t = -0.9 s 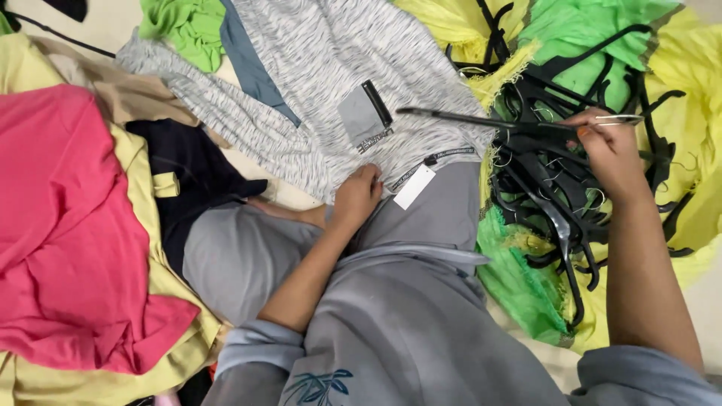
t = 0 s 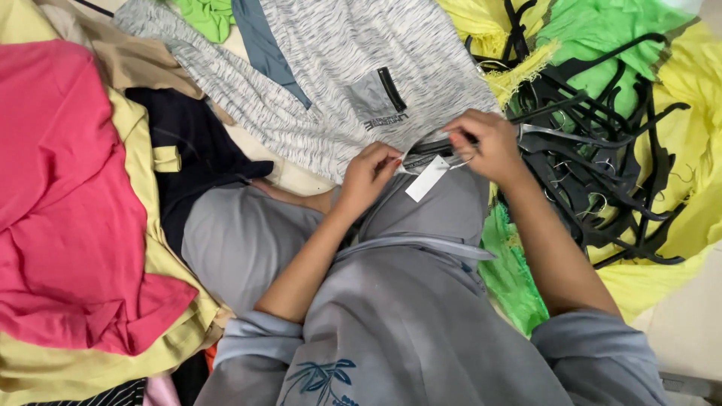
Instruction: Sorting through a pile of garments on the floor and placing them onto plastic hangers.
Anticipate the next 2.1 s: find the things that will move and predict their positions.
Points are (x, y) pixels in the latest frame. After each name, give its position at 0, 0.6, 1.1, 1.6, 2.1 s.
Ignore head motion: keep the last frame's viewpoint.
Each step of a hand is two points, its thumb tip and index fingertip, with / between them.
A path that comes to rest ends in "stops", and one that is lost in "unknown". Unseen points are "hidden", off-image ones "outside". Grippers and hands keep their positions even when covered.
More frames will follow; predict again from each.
black plastic hanger: (449, 145) (419, 165) (414, 148) (409, 145) (409, 143)
grey heathered long-sleeve shirt: (363, 59) (374, 64) (377, 60) (376, 60) (381, 57)
left hand: (398, 162)/(402, 156) (396, 168)/(413, 157) (382, 156)/(402, 143) (376, 152)/(394, 142) (387, 146)/(400, 137)
right hand: (449, 133)/(449, 133) (491, 140)/(483, 140) (486, 147)/(510, 128) (512, 137)/(508, 137) (540, 118)/(537, 118)

